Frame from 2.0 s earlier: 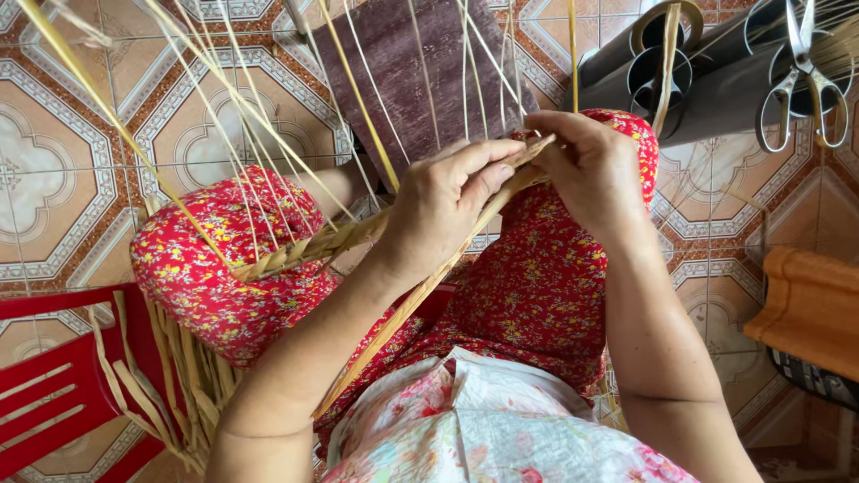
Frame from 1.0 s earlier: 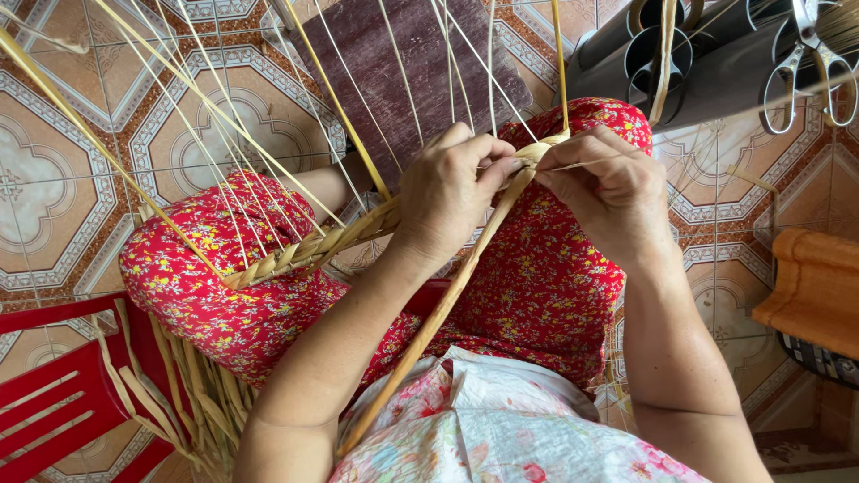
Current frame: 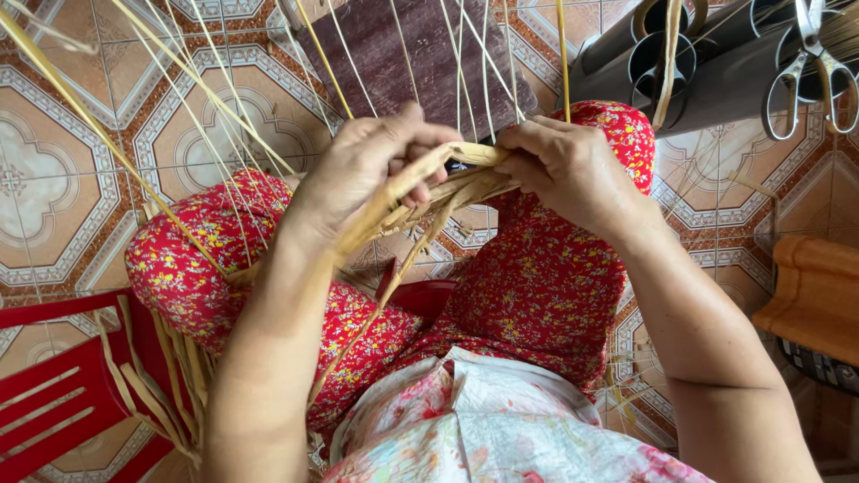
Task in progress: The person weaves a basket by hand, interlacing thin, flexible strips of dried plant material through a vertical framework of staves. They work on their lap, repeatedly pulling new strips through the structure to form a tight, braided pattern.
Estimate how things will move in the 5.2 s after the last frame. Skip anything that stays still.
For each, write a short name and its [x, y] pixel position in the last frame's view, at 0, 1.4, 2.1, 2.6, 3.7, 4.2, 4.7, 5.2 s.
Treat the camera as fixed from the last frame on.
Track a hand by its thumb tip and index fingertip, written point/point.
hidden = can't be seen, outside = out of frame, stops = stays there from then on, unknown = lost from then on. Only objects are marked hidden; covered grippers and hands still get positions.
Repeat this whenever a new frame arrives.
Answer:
long dried weaving strip: [396, 188] [340, 130] [457, 178] [329, 242] [407, 204] [378, 233] [288, 309] [287, 324]
left hand: [429, 130]/[455, 155] [298, 54]/outside [474, 203]/[443, 176] [452, 177]/[458, 171] [405, 99]/[450, 139] [286, 184]/[222, 95] [443, 181]/[433, 173] [447, 199]/[455, 180]
right hand: [498, 165]/[500, 148] [496, 135]/[493, 135] [504, 139]/[511, 127] [499, 182]/[484, 147] [483, 149]/[484, 147] [470, 164]/[466, 156] [475, 154]/[484, 140] [495, 133]/[492, 127]

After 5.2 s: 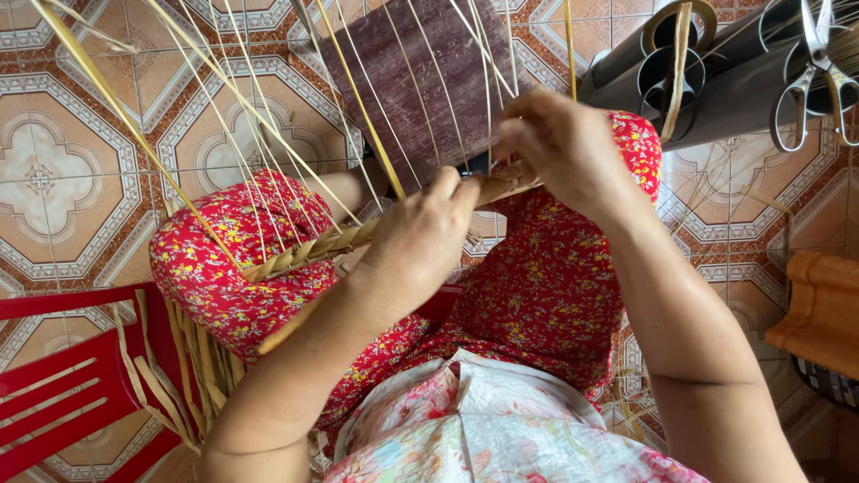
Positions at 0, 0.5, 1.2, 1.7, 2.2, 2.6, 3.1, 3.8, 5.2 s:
long dried weaving strip: [295, 322] [319, 243] [351, 138] [320, 80] [431, 193] [312, 244] [299, 238] [377, 248] hidden
left hand: [455, 204]/[463, 186] [449, 177]/[447, 185] [458, 149]/[466, 149] [460, 173]/[446, 143] [430, 221]/[404, 191] [430, 192]/[428, 195] [435, 184]/[433, 167] [346, 203]/[289, 72] [402, 188]/[387, 183]
right hand: [503, 141]/[501, 136] [479, 177]/[480, 169] [487, 159]/[493, 156] [471, 173]/[464, 160] [470, 161]/[473, 150] [462, 184]/[454, 167] [456, 173]/[462, 165] [446, 179]/[437, 175] [431, 190]/[429, 174]

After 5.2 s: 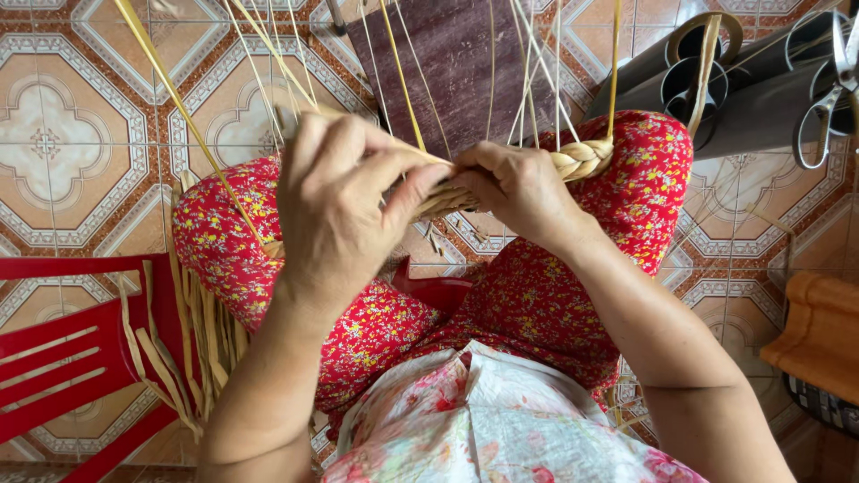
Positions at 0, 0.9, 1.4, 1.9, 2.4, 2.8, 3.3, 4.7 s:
left hand: [439, 173]/[423, 167] [416, 207]/[403, 192] [415, 206]/[414, 198] [379, 156]/[403, 148] [408, 141]/[416, 108] [300, 231]/[293, 226] [422, 229]/[408, 186] [382, 226]/[365, 232]
right hand: [458, 180]/[457, 164] [454, 165]/[459, 158] [455, 188]/[454, 168] [449, 163]/[459, 153] [443, 161]/[443, 161] [461, 157]/[446, 147] [447, 190]/[435, 165] [423, 179]/[426, 173]

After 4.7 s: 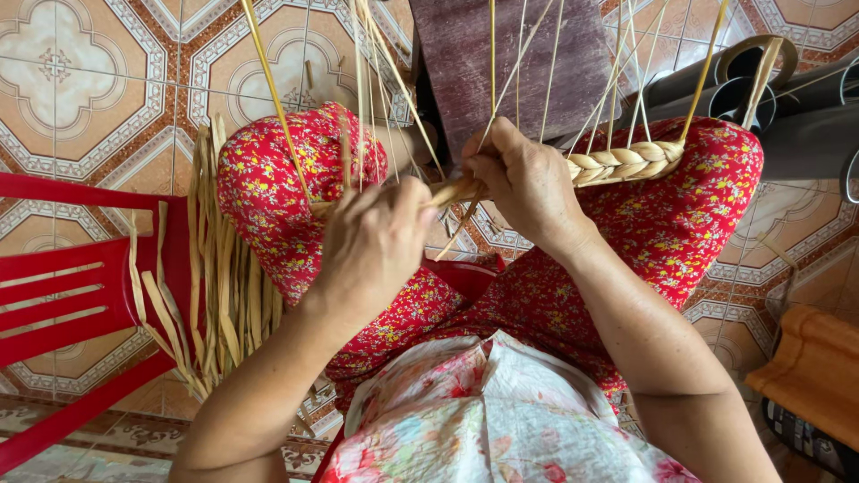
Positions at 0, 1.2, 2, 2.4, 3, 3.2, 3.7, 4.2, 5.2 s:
woven basket frame with staves: [494, 180] [493, 185] [501, 184] [495, 184] [488, 192] [480, 195] [482, 189] [492, 186] [499, 188]
dried plant strip: [161, 258] [161, 258] [161, 258] [161, 258] [161, 258] [161, 258] [165, 246] [298, 175] [295, 266]
left hand: [426, 200]/[408, 204] [389, 182]/[378, 184] [473, 163]/[477, 167] [413, 189]/[395, 167] [190, 221]/[192, 205] [106, 219]/[107, 212] [147, 220]/[151, 221] [277, 185]/[272, 186] [451, 194]/[434, 183]
right hand: [476, 158]/[480, 152] [445, 178]/[447, 169] [468, 157]/[468, 154] [442, 181]/[444, 164] [458, 158]/[454, 152] [471, 156]/[464, 139] [495, 159]/[488, 150] [472, 169]/[468, 138] [464, 174]/[466, 175]

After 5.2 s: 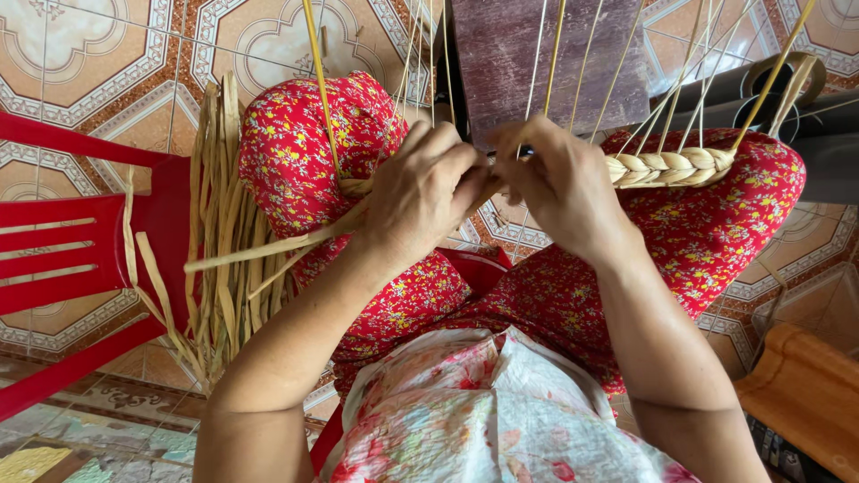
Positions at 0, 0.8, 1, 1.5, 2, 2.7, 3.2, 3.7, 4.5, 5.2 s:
dried plant strip: [315, 237] [429, 184] [398, 249] [400, 247] [395, 251] [403, 243] [401, 247] [404, 250] [330, 264] hidden
dried plant strip: [129, 231] [129, 231] [129, 231] [129, 231] [136, 217] [142, 206] [188, 134] [460, 171] [415, 163] hidden
left hand: [486, 178]/[470, 164] [427, 148]/[415, 148] [462, 144]/[450, 147] [425, 167]/[408, 163] [107, 177]/[104, 164] [159, 232]/[158, 239] [221, 131]/[219, 117] [464, 162]/[459, 159] [463, 230]/[448, 161] [416, 169]/[406, 164]
right hand: [505, 158]/[507, 159] [460, 150]/[469, 144] [475, 142]/[476, 137] [468, 144]/[470, 139] [528, 144]/[517, 130] [529, 167]/[519, 151] [523, 156]/[515, 131] [497, 164]/[505, 164] [475, 135]/[481, 131] [446, 154]/[456, 146]

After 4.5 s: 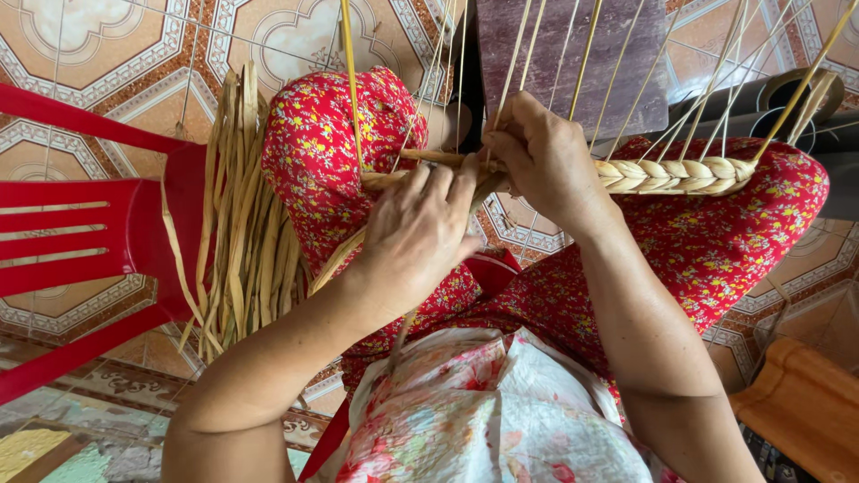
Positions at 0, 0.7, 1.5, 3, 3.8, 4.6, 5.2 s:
left hand: [476, 228]/[466, 159] [438, 163]/[428, 158] [416, 161]/[405, 89] [404, 109]/[408, 106] [411, 141]/[446, 117] [412, 213]/[403, 165] [402, 174]/[392, 177]
right hand: [494, 134]/[501, 131] [465, 152]/[475, 144] [459, 160]/[460, 145] [456, 150]/[457, 143] [429, 155]/[436, 144] [447, 136]/[453, 120] [430, 152]/[439, 141]

